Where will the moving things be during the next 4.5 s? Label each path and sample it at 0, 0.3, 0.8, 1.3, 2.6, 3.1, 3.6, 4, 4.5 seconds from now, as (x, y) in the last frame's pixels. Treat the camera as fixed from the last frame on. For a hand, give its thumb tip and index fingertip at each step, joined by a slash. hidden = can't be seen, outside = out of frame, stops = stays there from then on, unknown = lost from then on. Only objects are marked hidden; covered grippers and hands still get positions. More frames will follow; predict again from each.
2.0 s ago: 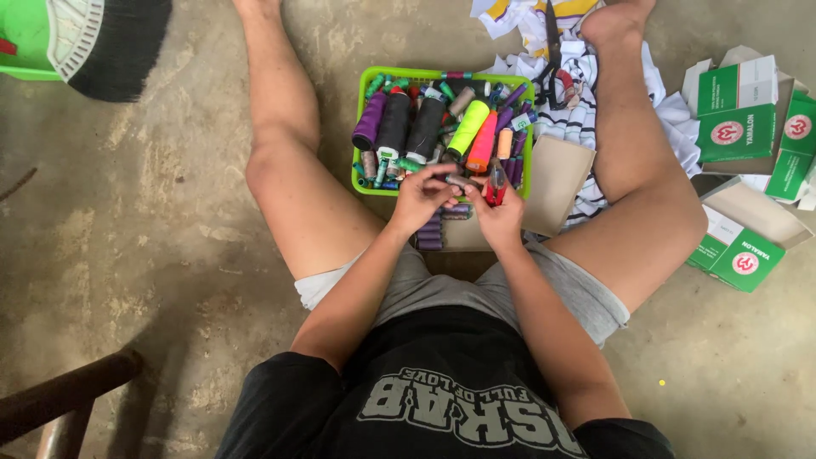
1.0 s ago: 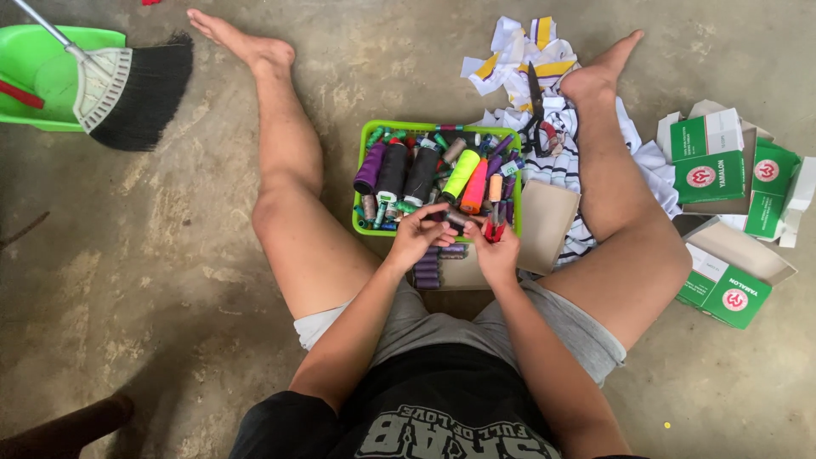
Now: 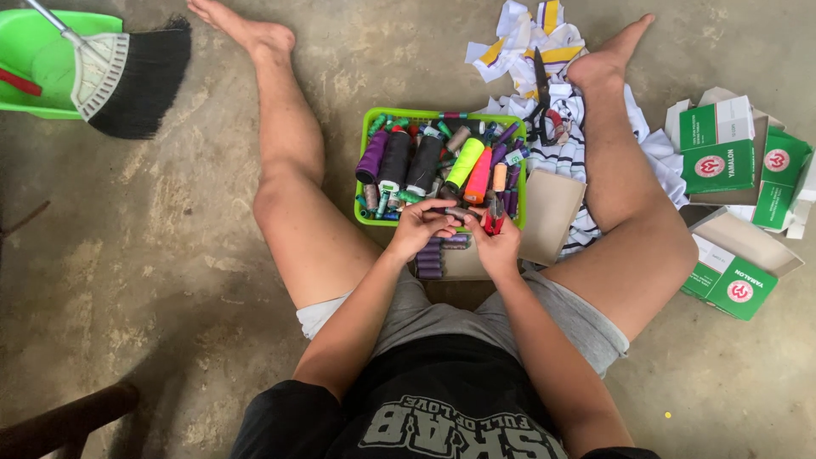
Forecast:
red thread snips: (493, 217) (498, 217) (488, 217) (488, 219) (501, 211) (503, 211) (505, 210) (490, 207) (472, 218)
right hand: (473, 217)/(483, 229) (474, 214)/(485, 225) (466, 217)/(478, 229) (465, 215)/(477, 227) (470, 214)/(485, 223) (474, 210)/(486, 221) (482, 206)/(485, 219) (484, 212)/(480, 221) (466, 221)/(471, 206)

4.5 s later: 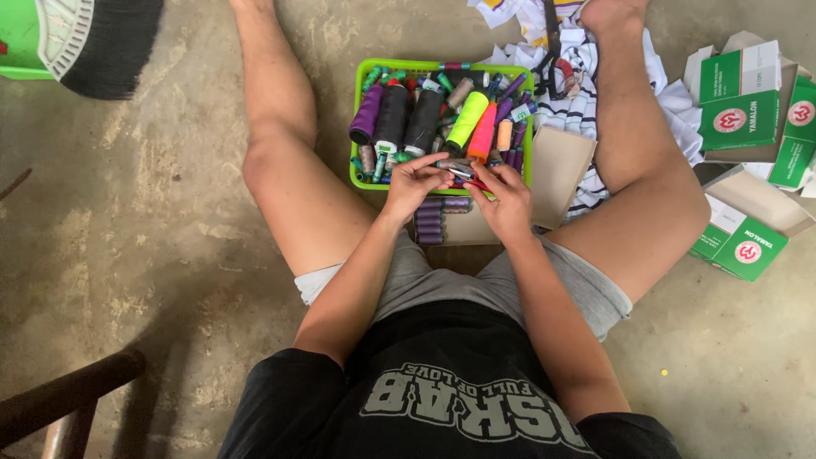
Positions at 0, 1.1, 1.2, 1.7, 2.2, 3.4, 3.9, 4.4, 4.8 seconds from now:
red thread snips: (474, 180) (509, 151) (513, 151) stops
left hand: (450, 177)/(448, 154) (446, 176)/(445, 153) (447, 176)/(446, 155) (441, 170)/(440, 153) (441, 168)/(446, 164) (437, 163)/(435, 153) (454, 176)/(459, 169) (452, 171)/(454, 171) (454, 170)/(452, 172)
right hand: (468, 183)/(473, 166) (489, 168)/(504, 148) (487, 170)/(496, 151) (481, 174)/(484, 163) (480, 175)/(483, 164) (472, 182)/(473, 168) stops

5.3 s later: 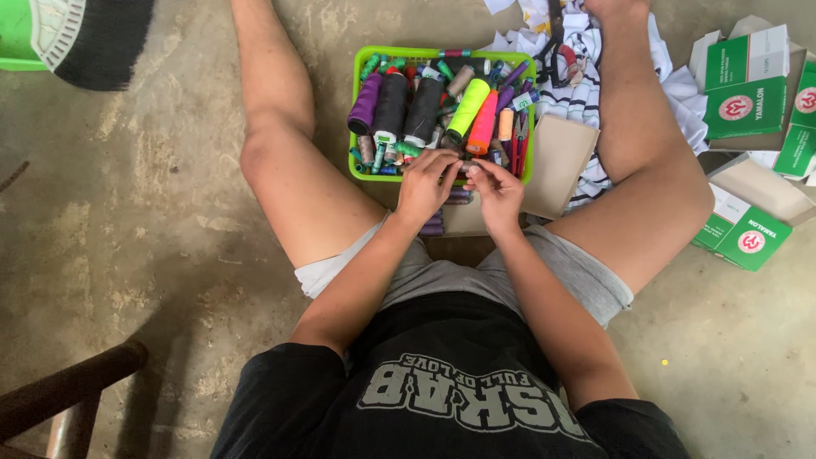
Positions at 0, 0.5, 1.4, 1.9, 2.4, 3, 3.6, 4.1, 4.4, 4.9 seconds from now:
small gray thread spool: (467, 167) (478, 154) (466, 171) (473, 212) (460, 211) stops
neon yellow thread cone: (468, 108) (468, 108) (468, 108) (468, 108) (468, 108) (468, 108) (468, 108) (479, 103) (459, 94) (454, 104)
neon pink-orange thread cone: (483, 124) (483, 124) (483, 124) (483, 124) (483, 124) (483, 124) (483, 124) (490, 118) (470, 110) (466, 115)
left hand: (459, 161)/(458, 162) (469, 171)/(466, 171) (462, 177)/(464, 158) (451, 164)/(452, 153) (447, 159)/(452, 154) (459, 174)/(461, 175) (462, 170)/(464, 168) (486, 139)/(480, 106) (466, 136)/(462, 107) (469, 141)/(472, 119)
right hand: (473, 168)/(473, 159) (491, 160)/(492, 150) (478, 179)/(478, 165) (488, 215)/(486, 206) (468, 214)/(472, 208) (465, 211)/(475, 212) (520, 181)/(521, 176) (503, 178)/(504, 173) (501, 176)/(502, 172) (511, 171)/(510, 161)

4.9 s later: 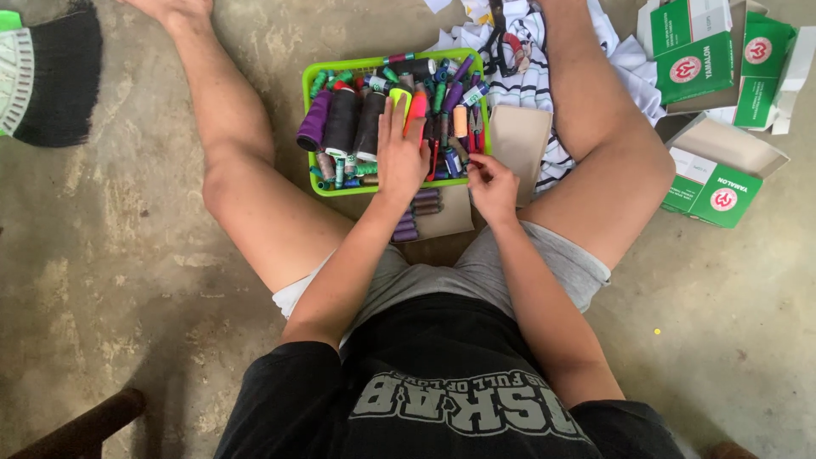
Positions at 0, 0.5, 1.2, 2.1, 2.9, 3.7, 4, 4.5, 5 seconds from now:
neon yellow thread cone: (399, 110) (407, 127) (428, 128) stops
neon pink-orange thread cone: (416, 119) (429, 136) (437, 150) stops
gray-brown thread spool: (406, 86) (406, 86) hidden (384, 123) (423, 199) (419, 235) (419, 236) (421, 230) (424, 211)
left hand: (423, 143)/(422, 121) (437, 160)/(430, 138) (409, 96)/(424, 81) (391, 124)/(381, 107) (422, 181)/(422, 169) (437, 140)/(439, 147) (399, 54)/(404, 67) (411, 99)/(405, 114) (404, 101)/(395, 102)
right hand: (471, 166)/(468, 156) (466, 167)/(464, 156) (444, 179)/(453, 143) (450, 173)/(458, 145) (430, 208)/(424, 188) (426, 240)/(419, 230) (427, 236)/(420, 233) (428, 230)/(419, 225) (433, 208)/(426, 201)

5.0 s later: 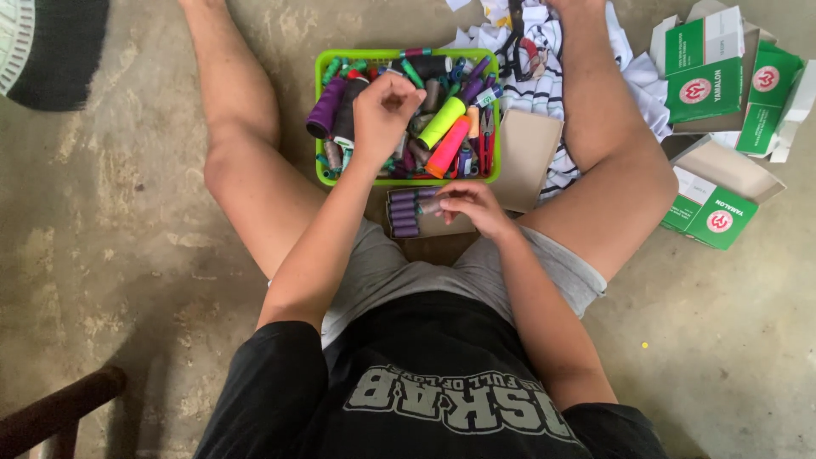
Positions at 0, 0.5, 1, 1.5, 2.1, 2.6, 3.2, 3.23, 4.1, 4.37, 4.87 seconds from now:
gray-brown thread spool: (431, 205) (431, 203) (430, 185) (440, 178) (435, 180) (433, 181) (436, 180) (436, 180) (437, 181) (432, 177) (413, 170)
left hand: (422, 92)/(414, 93) (435, 140)/(431, 102) (442, 192)/(441, 175) (432, 181)/(424, 159) (442, 192)/(438, 159) (436, 185)/(436, 169) (434, 180)/(434, 165) (433, 179)/(434, 164) (432, 177)/(432, 165) (424, 170)/(425, 162) (399, 157)/(405, 165)
right hand: (441, 203)/(434, 196) (440, 202)/(431, 194) (445, 186)/(440, 176) (445, 185)/(443, 166) (444, 187)/(442, 169) (444, 187)/(441, 173) (445, 185)/(444, 172) (445, 185)/(445, 172) (447, 182)/(446, 174) (442, 188)/(446, 171) (457, 213)/(454, 185)

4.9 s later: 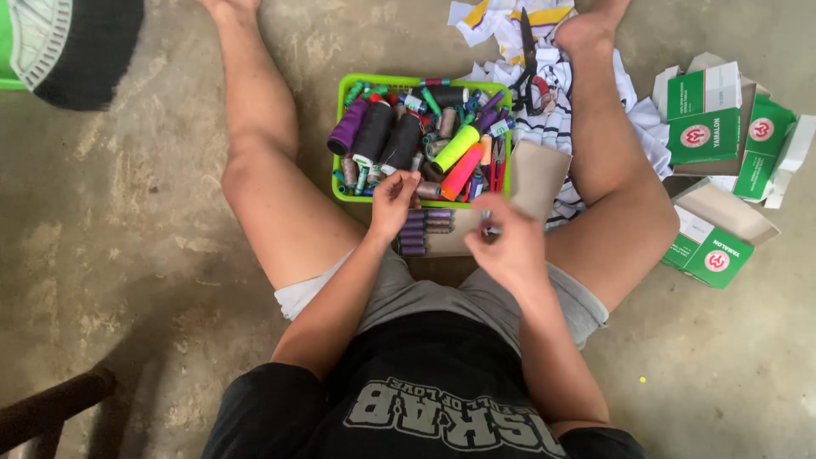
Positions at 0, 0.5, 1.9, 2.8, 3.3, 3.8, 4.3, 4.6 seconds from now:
gray-brown thread spool: (427, 190) (433, 193) (438, 197) (447, 200) (445, 196) (432, 197) (432, 213) (432, 219)
left hand: (415, 176)/(420, 184) (425, 186)/(425, 190) (430, 190)/(430, 190) (443, 205)/(440, 192) (443, 204)/(444, 182) (436, 211)/(433, 174) (434, 212)/(436, 206) (430, 210)/(434, 209)
right hand: (473, 233)/(473, 206) outside (475, 229)/(472, 208) (459, 203)/(456, 193) (456, 210)/(455, 190) (448, 213)/(454, 186) (443, 226)/(444, 206) (440, 225)/(442, 209)

